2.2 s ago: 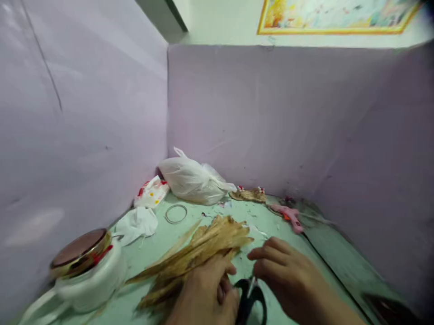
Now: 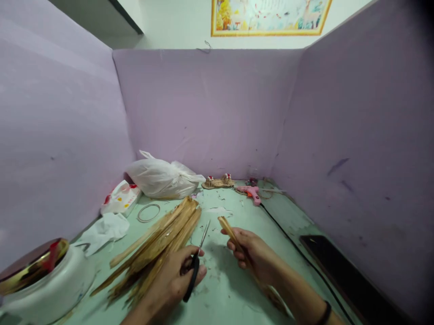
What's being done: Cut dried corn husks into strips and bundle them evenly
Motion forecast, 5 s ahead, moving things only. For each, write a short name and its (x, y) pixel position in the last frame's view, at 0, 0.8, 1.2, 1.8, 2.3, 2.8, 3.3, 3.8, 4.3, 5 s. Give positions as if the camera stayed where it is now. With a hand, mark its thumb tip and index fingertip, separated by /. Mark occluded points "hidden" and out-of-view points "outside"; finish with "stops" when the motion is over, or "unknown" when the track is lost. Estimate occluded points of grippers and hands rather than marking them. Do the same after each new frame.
black-handled scissors: (197, 255) (201, 266) (203, 267) (191, 259) (182, 245) (168, 223) (174, 212) (173, 219) (168, 219) (173, 223)
large pile of dried corn husks: (161, 246) (161, 246) (161, 246) (161, 246) (155, 239) (157, 221) (155, 221) (145, 227) stops
bundle of corn husk strips: (250, 262) (229, 260) (227, 258) (228, 258) (237, 249) (230, 247) (228, 255) (219, 255) (223, 259) (223, 258)
layered bunch of corn husks: hidden hidden hidden hidden hidden hidden hidden (178, 261) (197, 273) (205, 271)
left hand: (205, 264)/(204, 258) (201, 283)/(210, 278) (208, 282)/(217, 285) (194, 275)/(203, 263) (187, 258)/(190, 250) (163, 232)/(168, 220) (170, 222)/(176, 210) (181, 228)/(179, 217) (180, 224)/(173, 217) (186, 227)/(178, 223)
right hand: (230, 228)/(227, 235) (213, 247)/(221, 266) (219, 250)/(227, 270) (201, 237)/(201, 247) (205, 223)/(216, 232) (204, 227)/(218, 229) (209, 225)/(220, 227) (199, 222)/(199, 223) (203, 229)/(207, 228) (200, 240)/(201, 238)

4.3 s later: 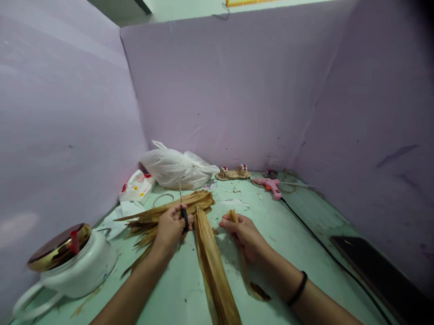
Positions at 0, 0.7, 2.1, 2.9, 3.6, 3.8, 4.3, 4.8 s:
black-handled scissors: (183, 210) (188, 214) (189, 217) (185, 215) (183, 210) (186, 212) (190, 215) (206, 228)
bundle of corn husk strips: (242, 255) (242, 255) (246, 244) (238, 225) (233, 232) (232, 233) (224, 243) (262, 237)
layered bunch of corn husks: (214, 266) (222, 266) (230, 257) (224, 255) (226, 265) (227, 264) (230, 274) (229, 272)
left hand: (196, 216)/(188, 208) (202, 219)/(193, 215) (197, 226)/(192, 214) (195, 218)/(191, 211) (193, 220)/(187, 207) (194, 220)/(189, 208) (200, 223)/(192, 209) (209, 242)/(210, 233)
right hand: (220, 222)/(224, 221) (217, 234)/(218, 232) (223, 220)/(226, 222) (229, 223)/(229, 227) (226, 232)/(228, 237) (227, 234)/(228, 238) (203, 241)/(208, 253) (234, 209)/(232, 216)

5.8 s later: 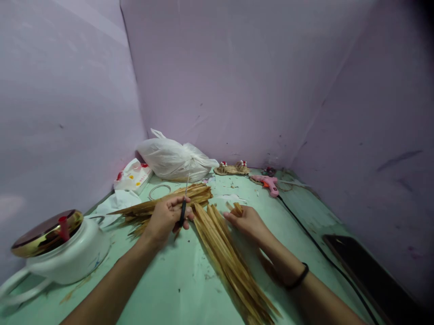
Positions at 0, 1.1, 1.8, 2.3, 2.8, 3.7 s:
black-handled scissors: (184, 205) (196, 221) (200, 223) (201, 222) (202, 224) hidden
bundle of corn husk strips: (248, 227) (250, 228) (254, 231) (254, 231) (251, 229) (254, 243)
left hand: (196, 208)/(190, 200) (202, 227)/(205, 218) (202, 239)/(209, 222) (204, 241)/(208, 228) (203, 243)/(209, 226) unknown
right hand: (226, 216)/(232, 221) (231, 195)/(233, 206) (225, 208)/(228, 217) (223, 215)/(228, 226) (225, 219)/(232, 230) (223, 204)/(235, 223)

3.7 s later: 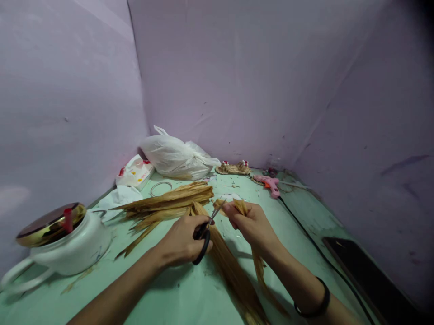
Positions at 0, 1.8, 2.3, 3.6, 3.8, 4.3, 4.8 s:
black-handled scissors: hidden (177, 199) (182, 202) (186, 209) (189, 209) (188, 209) (199, 220)
bundle of corn husk strips: (255, 242) (235, 221) (234, 228) (225, 234) (231, 227) (251, 233) (256, 224)
layered bunch of corn husks: (231, 271) (220, 249) (210, 252) (217, 262) (219, 260) (218, 264) (222, 269)
right hand: (224, 203)/(236, 222) (219, 219)/(222, 219) (216, 223)/(223, 223) (220, 238)/(213, 242) (218, 227)/(220, 235) (224, 215)/(229, 219) (230, 205)/(239, 212)

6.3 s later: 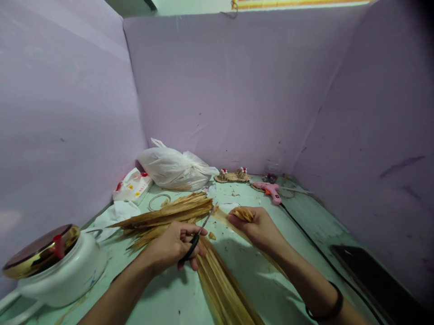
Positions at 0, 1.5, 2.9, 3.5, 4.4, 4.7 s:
black-handled scissors: (198, 235) (185, 236) (178, 217) (184, 222) (188, 220) (187, 220)
bundle of corn husk strips: (256, 231) (266, 239) (218, 252) (242, 245) (230, 245) (236, 246)
layered bunch of corn husks: (222, 287) (222, 287) (220, 306) (222, 288) (232, 292) (230, 288)
left hand: (200, 253)/(207, 237) (188, 246)/(201, 244) (183, 230)/(182, 227) (186, 237)/(188, 225) (197, 234)/(194, 220) (198, 233)/(194, 218)
right hand: (228, 218)/(240, 228) (234, 211)/(246, 219) (204, 257)/(213, 253) (220, 235)/(228, 233) (210, 247)/(212, 251) unknown

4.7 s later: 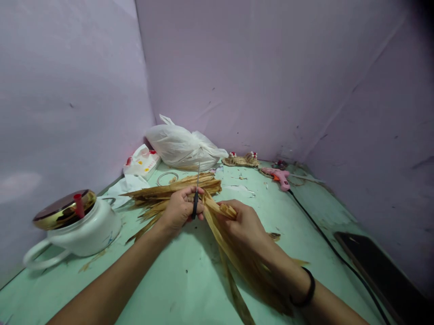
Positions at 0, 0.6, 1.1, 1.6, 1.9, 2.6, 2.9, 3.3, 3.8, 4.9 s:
black-handled scissors: (197, 195) (192, 194) (204, 207) (183, 186) (185, 189) (192, 194) (190, 193) (193, 194) (193, 195) (207, 211)
bundle of corn husk strips: (244, 222) (262, 225) (264, 228) (266, 230) (232, 228) (246, 218) (242, 225) (247, 235) (256, 231) (269, 213)
layered bunch of corn husks: (241, 255) (232, 256) (232, 256) (232, 256) (226, 263) (222, 251) (226, 249) (230, 250) (223, 254) (223, 254)
left hand: (207, 207)/(203, 194) (203, 196)/(201, 195) (209, 222)/(214, 212) (197, 195)/(192, 187) (194, 199)/(189, 193) (204, 191)/(199, 195) (205, 201)/(198, 191) (210, 201)/(199, 191) (208, 198)/(201, 191) (210, 229)/(220, 211)

